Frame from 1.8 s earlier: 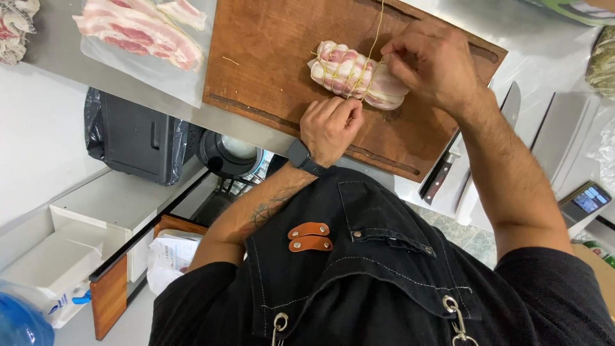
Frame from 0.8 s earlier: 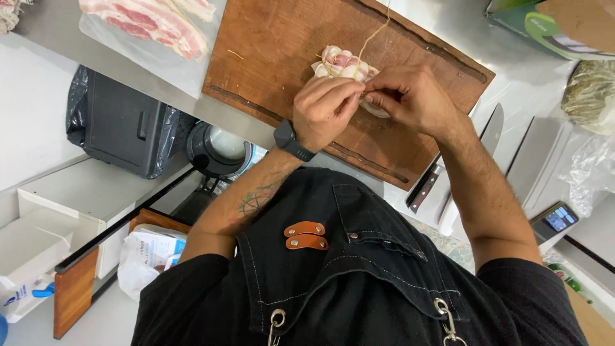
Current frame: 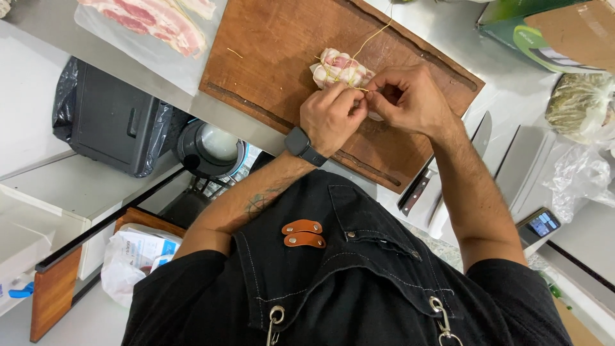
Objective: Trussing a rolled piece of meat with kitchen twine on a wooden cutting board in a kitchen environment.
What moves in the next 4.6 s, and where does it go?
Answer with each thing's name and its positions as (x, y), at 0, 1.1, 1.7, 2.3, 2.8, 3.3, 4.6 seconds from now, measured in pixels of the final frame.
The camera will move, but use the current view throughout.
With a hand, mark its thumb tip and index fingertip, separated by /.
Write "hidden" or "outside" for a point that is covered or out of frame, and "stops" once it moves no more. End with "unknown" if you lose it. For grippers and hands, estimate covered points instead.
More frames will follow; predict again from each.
bacon-wrapped meat roll: (350, 80) (350, 80) (350, 80) (362, 85) (355, 85) (356, 83) (374, 88)
strand of yellow twine: (353, 62) (353, 66) (354, 60) (374, 47) (374, 47) (374, 47) (371, 72)
left hand: (363, 99)/(361, 97) (358, 101)/(355, 117) (334, 125)/(348, 128) (337, 109)/(329, 66) (346, 104)/(366, 57) (347, 109)/(366, 48) (359, 104)/(384, 69)
right hand: (366, 94)/(368, 95) (375, 96)/(376, 98) (385, 80)/(385, 82) (376, 114)/(397, 72) (347, 108)/(374, 67) (349, 112)/(399, 61) (374, 98)/(373, 97)

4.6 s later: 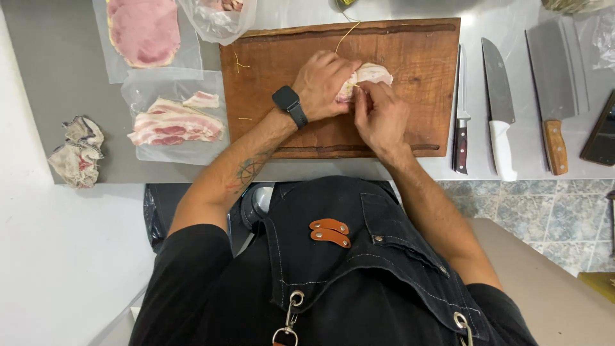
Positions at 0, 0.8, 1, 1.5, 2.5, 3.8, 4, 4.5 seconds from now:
white-handled chef's knife: (500, 108) (500, 108) (500, 108) (500, 108) (497, 109) (401, 118) (478, 113) (507, 116)
strand of yellow twine: (348, 72) (354, 74) (355, 74) (354, 73) (343, 35) (335, 39) (333, 40) (262, 44)
short yellow twine offcut: hidden hidden hidden hidden hidden hidden (325, 58) (250, 66)
left hand: (354, 102)/(357, 64) (353, 82)/(349, 79) (358, 74)/(352, 75) (356, 74)/(352, 74) (354, 75)/(339, 73) (373, 51)/(369, 53) (328, 56)/(324, 54) (225, 74)/(238, 42)
right hand: (359, 89)/(358, 89) (365, 95)/(373, 83) (359, 94)/(365, 85) (358, 91)/(364, 84) (483, 143)/(499, 128) (390, 145)/(406, 120) (458, 143)/(474, 131) (491, 144)/(510, 130)

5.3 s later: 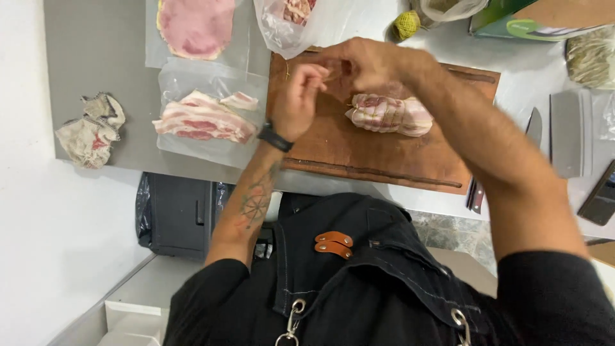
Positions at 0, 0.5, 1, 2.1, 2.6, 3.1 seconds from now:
strand of yellow twine: (329, 77) (341, 106) (370, 132) (399, 130) (409, 82) (408, 93)
left hand: (317, 76)/(322, 74) (328, 127)/(328, 130) (369, 149)/(365, 147) (401, 148)/(399, 151) (417, 138)/(430, 137) (406, 69)/(414, 64)
right hand: (342, 97)/(312, 73) (357, 79)/(359, 76) (387, 87)/(385, 75) (417, 85)/(408, 70) (403, 159)/(402, 158) (399, 150)/(404, 151)

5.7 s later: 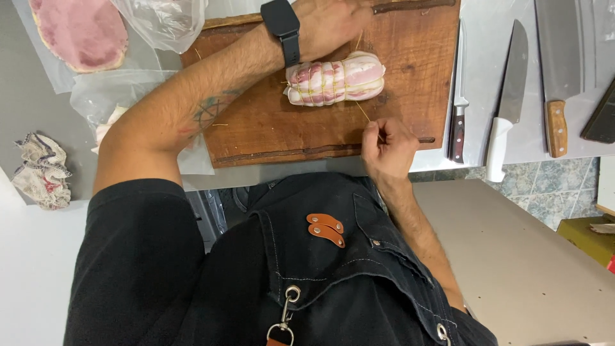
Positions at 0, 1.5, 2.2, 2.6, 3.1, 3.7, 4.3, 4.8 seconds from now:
strand of yellow twine: (357, 101) (352, 81) (331, 40) (334, 36) (332, 32) (317, 39) (321, 53) (326, 56)
left hand: (346, 15)/(347, 24) (361, 69)/(365, 68) (343, 75)/(358, 56) (348, 70)/(343, 72) (354, 76)/(352, 80) (342, 80)/(343, 83) (350, 86)/(343, 100) (346, 98)/(347, 96)
right hand: (375, 123)/(374, 138) (354, 82)/(354, 84) (349, 74)/(351, 76) (363, 75)/(356, 71) (361, 75)/(364, 66) (358, 79)/(360, 73) (364, 73)/(361, 74) (357, 59)/(356, 61)

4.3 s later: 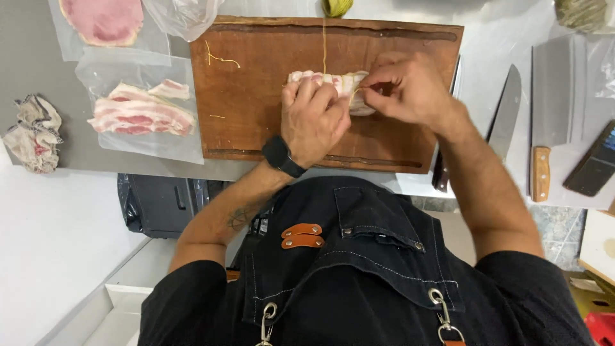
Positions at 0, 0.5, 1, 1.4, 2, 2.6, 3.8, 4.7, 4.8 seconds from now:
strand of yellow twine: (325, 62) (329, 67) (327, 70) (328, 71) (329, 75) stops
left hand: (347, 98)/(338, 110) (342, 109)/(343, 108) (348, 110)/(344, 116) (348, 109)/(350, 117) (339, 136)/(343, 134) (347, 117)/(346, 117) (350, 112)/(348, 109) (344, 111)/(345, 123) (345, 112)/(345, 123)
right hand: (363, 89)/(360, 90) (358, 74)/(357, 77) (361, 76)/(362, 79) (357, 86)/(357, 86) (357, 84)/(358, 85) (357, 81)/(361, 82) (358, 77)/(360, 79) (355, 87)/(354, 90) (358, 87)/(355, 88)

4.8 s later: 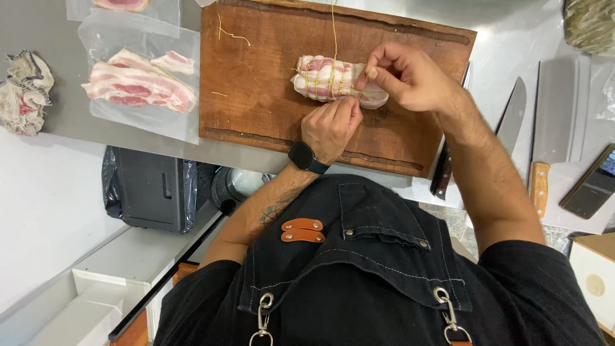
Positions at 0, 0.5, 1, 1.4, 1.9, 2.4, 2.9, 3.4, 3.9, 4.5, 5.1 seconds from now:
bacon-wrapped meat roll: (339, 82) (339, 82) (339, 82) (339, 82) (339, 82) (339, 82) (339, 82) (339, 82) (339, 82) (359, 86) (360, 90)
white-handled chef's knife: (505, 142) (505, 142) (505, 142) (505, 142) (505, 142) (505, 142) (505, 142) (505, 142) (505, 142) (511, 157) (514, 172)
strand of yellow twine: (335, 58) (336, 54) (338, 52) (332, 53) (336, 51) (342, 53) (341, 54) (341, 53) (340, 51) (342, 21) (356, 15)
left hand: (352, 99)/(351, 111) (353, 95)/(354, 93) (360, 77)/(346, 90) (354, 83)/(353, 82) (357, 84)/(354, 93) (351, 82)/(355, 77) (364, 90)/(359, 98) (353, 105)/(348, 110) (354, 100)/(347, 109) (364, 85)/(361, 78) (365, 59)/(359, 73)
right hand: (369, 73)/(365, 74) (359, 87)/(358, 79) (358, 90)/(357, 85) (361, 85)/(359, 83) (364, 82)/(362, 86) (367, 87)/(366, 86) (371, 82)/(372, 82) (372, 73)/(374, 76) (370, 69)/(371, 71) (509, 167)/(527, 161) (500, 197)/(503, 179)

